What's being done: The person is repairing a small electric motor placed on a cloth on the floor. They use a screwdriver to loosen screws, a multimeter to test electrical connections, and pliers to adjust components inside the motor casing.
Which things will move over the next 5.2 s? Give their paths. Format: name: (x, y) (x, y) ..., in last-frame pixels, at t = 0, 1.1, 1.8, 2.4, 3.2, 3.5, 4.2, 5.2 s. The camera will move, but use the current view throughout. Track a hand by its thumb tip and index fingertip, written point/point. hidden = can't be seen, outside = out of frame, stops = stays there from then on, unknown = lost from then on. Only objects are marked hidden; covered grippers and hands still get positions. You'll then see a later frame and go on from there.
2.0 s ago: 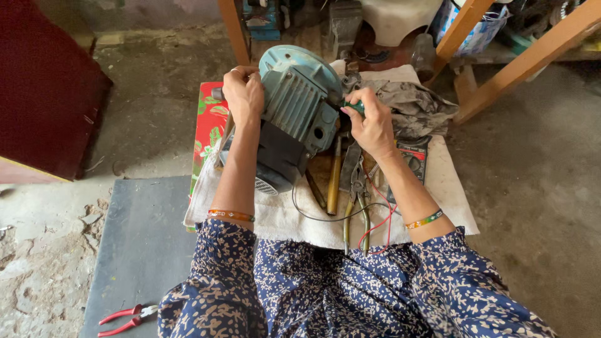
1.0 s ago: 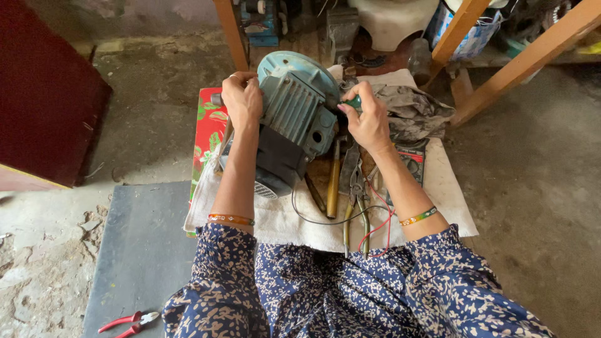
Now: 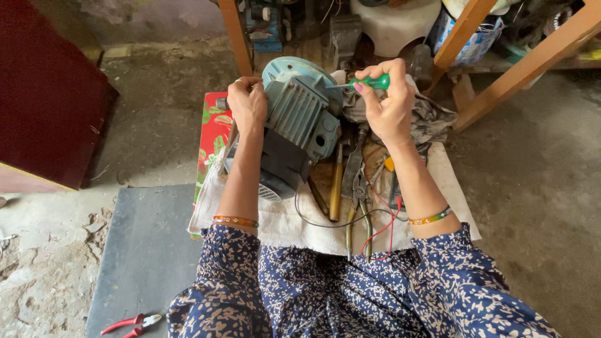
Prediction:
green-handled screwdriver: (359, 84) (360, 117) (346, 125) (345, 145) (340, 162) (332, 164) (314, 167) (382, 133)
right hand: (358, 81)/(376, 79) (355, 116)/(367, 110) (345, 131)/(357, 129) (353, 150)/(350, 153) (333, 165)/(342, 167) (323, 184)/(313, 181) (314, 195)/(304, 193) (371, 125)/(389, 112)

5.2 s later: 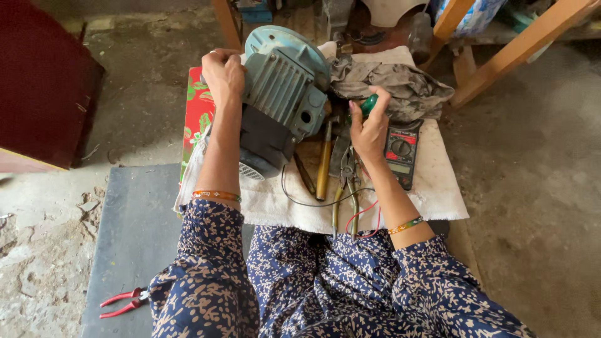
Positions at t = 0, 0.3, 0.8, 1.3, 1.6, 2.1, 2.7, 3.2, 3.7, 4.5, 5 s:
blue-grey electric motor: (274, 101) (269, 97) (263, 98) (256, 98) (256, 99) (247, 95) stops
green-handled screwdriver: (362, 109) (346, 114) (342, 121) (345, 122) (345, 123) (344, 122) (322, 123) (288, 143) stops
large pliers with olive-yellow handles: (347, 178) (347, 178) (347, 178) (347, 178) (347, 178) (347, 178) (347, 178) (347, 178) (347, 178) (344, 180) (334, 123)
left hand: (233, 57)/(237, 53) (221, 57)/(225, 57) (216, 57)/(221, 60) (242, 52)/(220, 55) (250, 51)/(218, 64) (248, 39)/(227, 57) stops
right hand: (352, 101)/(371, 86) (335, 115)/(347, 102) (334, 121)/(331, 122) (335, 121)/(333, 123) (335, 122)/(332, 126) (330, 119)/(329, 121) (310, 136)/(311, 136) (346, 142)/(342, 139) (323, 169)/(334, 159) (332, 171)/(347, 165) (340, 117)/(352, 94)

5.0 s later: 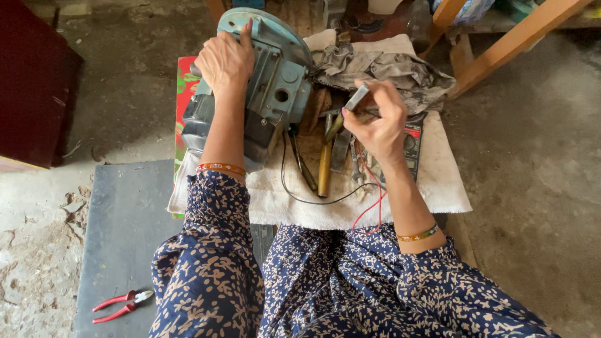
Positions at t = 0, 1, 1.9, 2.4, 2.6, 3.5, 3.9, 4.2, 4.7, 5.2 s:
large pliers with olive-yellow handles: (346, 113) (329, 92) (339, 86) stops
right hand: (350, 107)/(364, 82) (314, 124)/(341, 100) (362, 113)/(361, 99) (364, 102)/(359, 86) (365, 103)/(359, 88) (363, 102)/(358, 86) (364, 100)/(358, 86) (365, 94)/(365, 84) (364, 99)/(365, 76) (366, 103)/(365, 84)

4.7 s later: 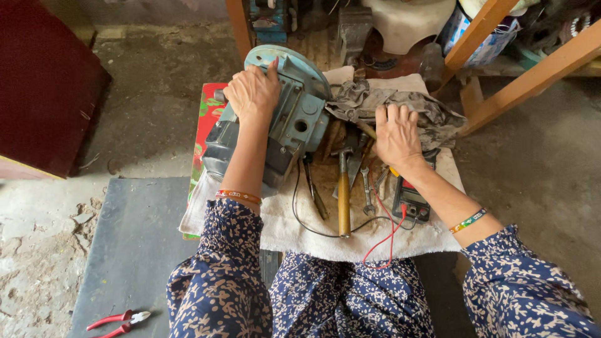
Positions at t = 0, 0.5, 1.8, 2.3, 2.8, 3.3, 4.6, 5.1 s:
green-handled screwdriver: (307, 161) (307, 161) (307, 161) (307, 161) (311, 164) (311, 165) (358, 137) (317, 166)
large pliers with olive-yellow handles: (357, 116) (357, 119) (354, 140) stops
right hand: (381, 131)/(383, 111) (382, 136)/(383, 118) (308, 184)/(324, 179) (308, 182)/(317, 178) (313, 184)/(318, 173) (313, 186)/(317, 184) (354, 135)/(367, 138) (306, 180)/(313, 172)

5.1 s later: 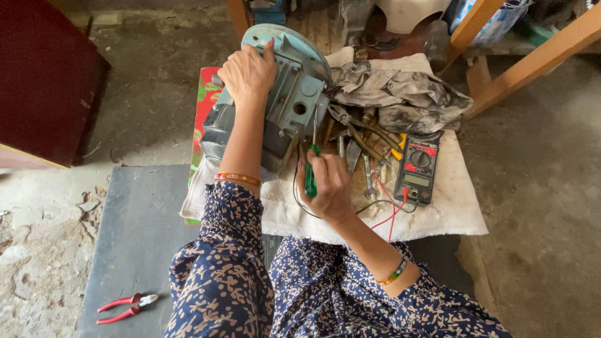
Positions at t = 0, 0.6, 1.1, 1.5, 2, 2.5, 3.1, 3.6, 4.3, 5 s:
green-handled screwdriver: (314, 151) (309, 145) (310, 158) (315, 159) (336, 142) (346, 145) (346, 142) (348, 142) (348, 138) (345, 142)
right hand: (303, 166)/(310, 158) (298, 155)/(307, 155) (302, 165)/(309, 163) (305, 163)/(315, 164) (326, 153)/(333, 139) (350, 152)/(350, 140) (351, 147)/(350, 138) (353, 148)/(351, 139) (351, 145)/(350, 136) (348, 150)/(348, 140)

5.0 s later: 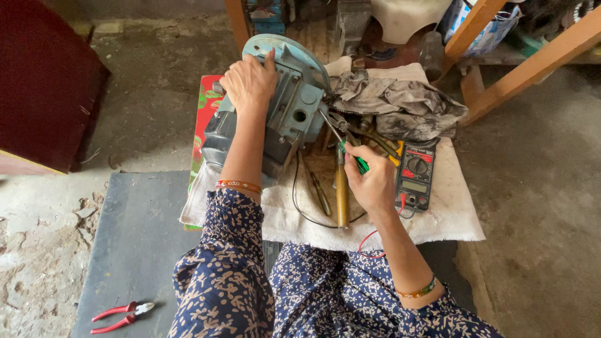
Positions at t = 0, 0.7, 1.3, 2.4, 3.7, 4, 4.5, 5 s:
green-handled screwdriver: (345, 147) (340, 140) (335, 156) (316, 129) (339, 137) stops
left hand: (270, 52)/(249, 69) (270, 53)/(250, 70) (270, 54)/(249, 71) (271, 53)/(251, 71) (265, 49)/(248, 71) (256, 49)/(247, 73) (258, 51)/(250, 69) (259, 53)/(252, 54)
right hand: (348, 155)/(347, 145) (338, 148)/(339, 138) (334, 164)/(334, 152) (318, 138)/(323, 129) (339, 153)/(346, 139) stops

